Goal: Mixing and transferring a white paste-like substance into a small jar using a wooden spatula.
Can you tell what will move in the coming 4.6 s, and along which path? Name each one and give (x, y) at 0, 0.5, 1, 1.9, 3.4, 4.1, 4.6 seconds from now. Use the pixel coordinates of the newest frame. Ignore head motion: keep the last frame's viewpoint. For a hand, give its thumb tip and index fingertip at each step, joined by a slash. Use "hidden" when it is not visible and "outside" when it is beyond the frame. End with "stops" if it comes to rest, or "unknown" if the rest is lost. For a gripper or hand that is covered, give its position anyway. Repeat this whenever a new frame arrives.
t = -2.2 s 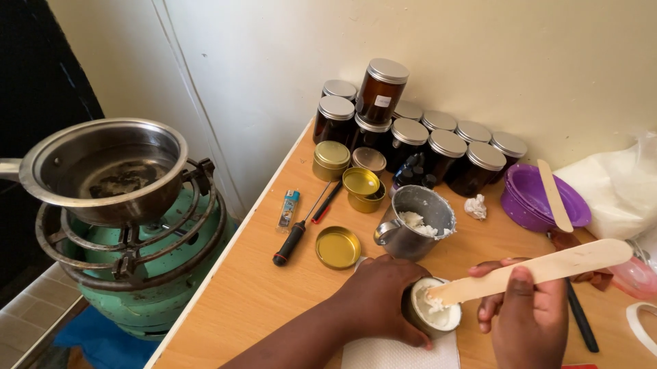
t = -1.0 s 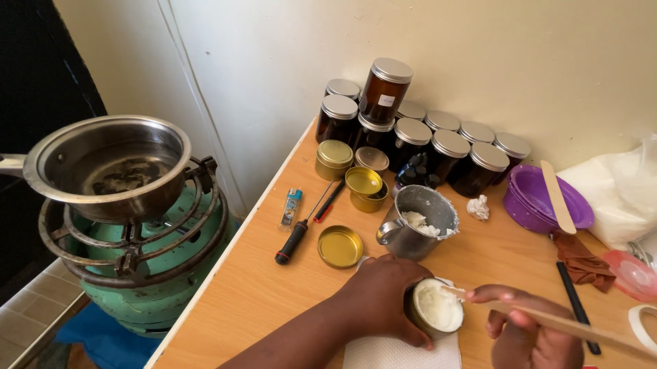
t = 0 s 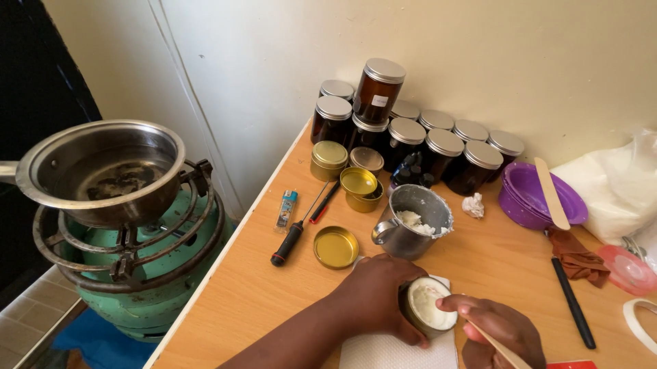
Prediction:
wooden spatula: (485, 335) (501, 334) (491, 299) (511, 325) (510, 305) (474, 342) (491, 329)
right hand: (470, 330)/(468, 309) (469, 312)/(467, 305) (466, 301)/(463, 293) (484, 318)/(486, 304) (476, 301)/(473, 299) (463, 344)/(456, 317) (463, 310)/(456, 310)

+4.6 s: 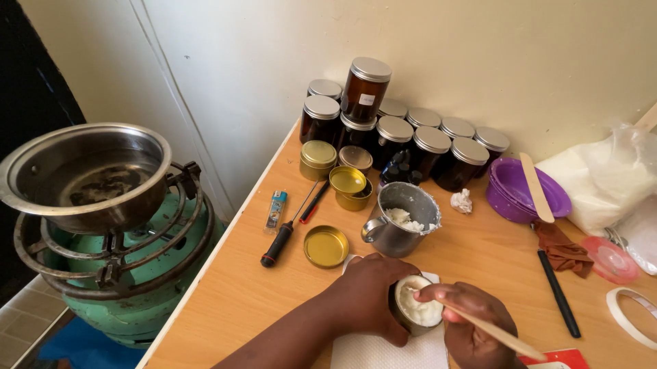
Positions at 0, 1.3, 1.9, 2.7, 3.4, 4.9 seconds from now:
wooden spatula: (478, 323) (466, 336) (481, 284) (490, 264) (428, 337) (509, 313)
right hand: (451, 305)/(444, 305) (446, 317)/(426, 304) (455, 287)/(450, 282) (474, 265)/(466, 266) (418, 336)/(418, 321) (476, 303)/(474, 295)

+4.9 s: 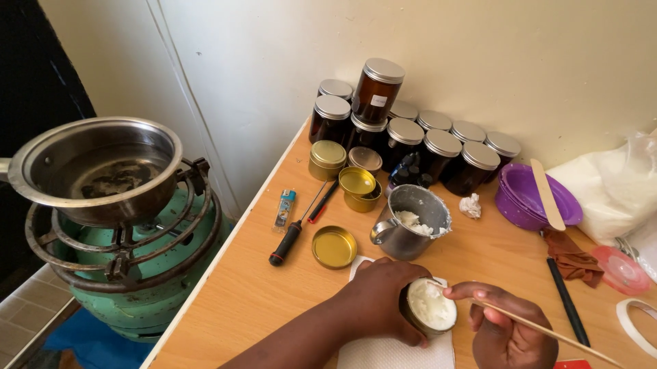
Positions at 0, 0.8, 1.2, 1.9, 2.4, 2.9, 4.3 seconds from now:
wooden spatula: (521, 322) (484, 335) (522, 316) (466, 347) (487, 299) (506, 264) (469, 340)
right hand: (487, 310)/(486, 303) (471, 316)/(443, 303) (497, 310)/(486, 302) (451, 346)/(449, 316) (465, 296)/(459, 293) (495, 268)/(480, 270) (459, 324)/(439, 316)

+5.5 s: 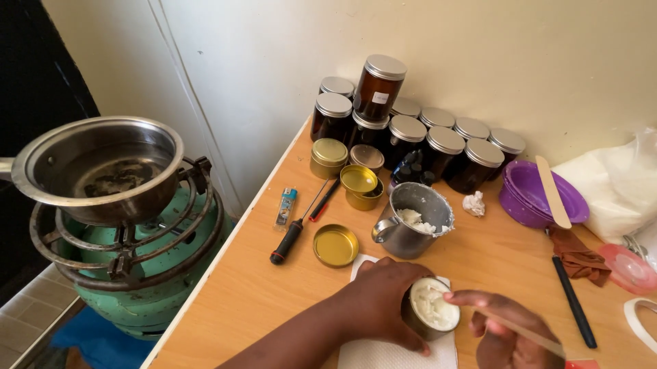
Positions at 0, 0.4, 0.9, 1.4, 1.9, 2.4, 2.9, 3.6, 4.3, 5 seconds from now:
wooden spatula: (503, 323) (445, 342) (492, 287) (499, 262) (518, 331) (536, 272) (509, 297) (527, 285) (523, 267) (463, 283)
small round tin of white paste: (431, 307) (429, 308) (427, 312) (430, 316) (433, 305) (432, 300) (422, 279) (423, 279) (432, 325) (432, 325)
left hand: (422, 355)/(433, 278) (420, 348)/(430, 297) (414, 349)/(427, 299) (415, 354)/(434, 299) (423, 339)/(435, 283) (420, 314)/(434, 271) (405, 296)/(412, 256) (431, 317)/(418, 255) (435, 292)/(425, 242) (400, 244)/(390, 239)
right hand: (489, 328)/(477, 314) (434, 335)/(439, 328) (466, 291)/(461, 291) (487, 265)/(476, 271) (492, 318)/(476, 296) (510, 273)/(493, 268) (484, 295)/(466, 282) (520, 272)/(496, 273) (513, 258)/(498, 235) (436, 276)/(427, 255)

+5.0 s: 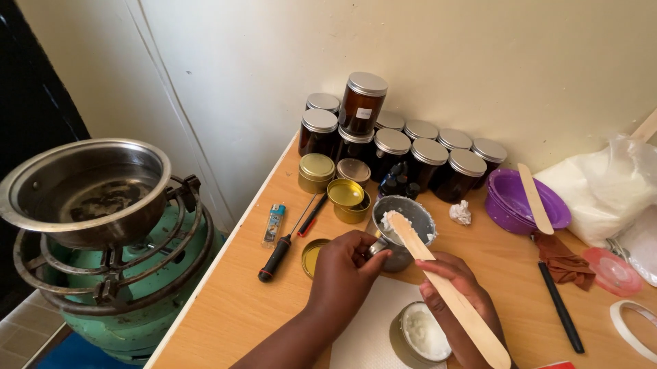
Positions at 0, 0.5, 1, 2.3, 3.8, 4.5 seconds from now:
wooden spatula: (450, 292) (461, 294) (499, 295) (507, 275) (551, 271) (535, 326)
left hand: (389, 255)/(379, 251) (392, 254)/(365, 266) (391, 254)/(365, 265) (388, 251)/(361, 263) (393, 253)/(360, 234) outside/(423, 309)
right hand: (424, 287)/(414, 265) (439, 281)/(421, 266) (484, 276)/(453, 274) (526, 260)/(481, 252) (567, 266)/(562, 290) (521, 337)/(507, 318)

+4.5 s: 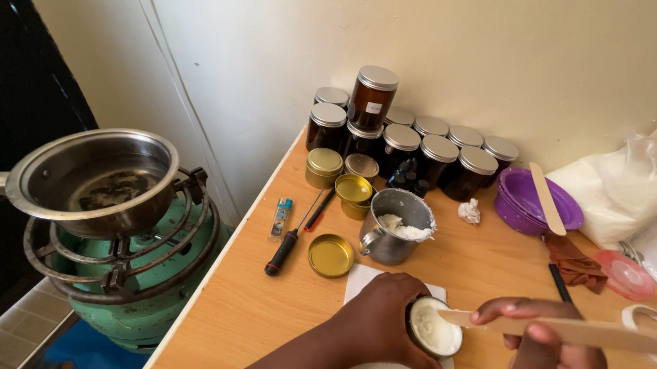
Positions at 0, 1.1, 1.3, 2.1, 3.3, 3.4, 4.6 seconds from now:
wooden spatula: (549, 329) (511, 296) (516, 296) (548, 337) (501, 285) (512, 291) (518, 332)
left hand: outside/(432, 308) outside/(425, 310) outside/(425, 308) outside/(428, 279) (420, 365)/(424, 319) (418, 364)/(430, 315) (422, 362)/(424, 309)
right hand: (534, 340)/(520, 320) (504, 283)/(478, 296) (511, 281)/(484, 296) (537, 327)/(510, 326) (506, 271)/(483, 280) (510, 281)/(487, 288) (524, 348)/(496, 334)

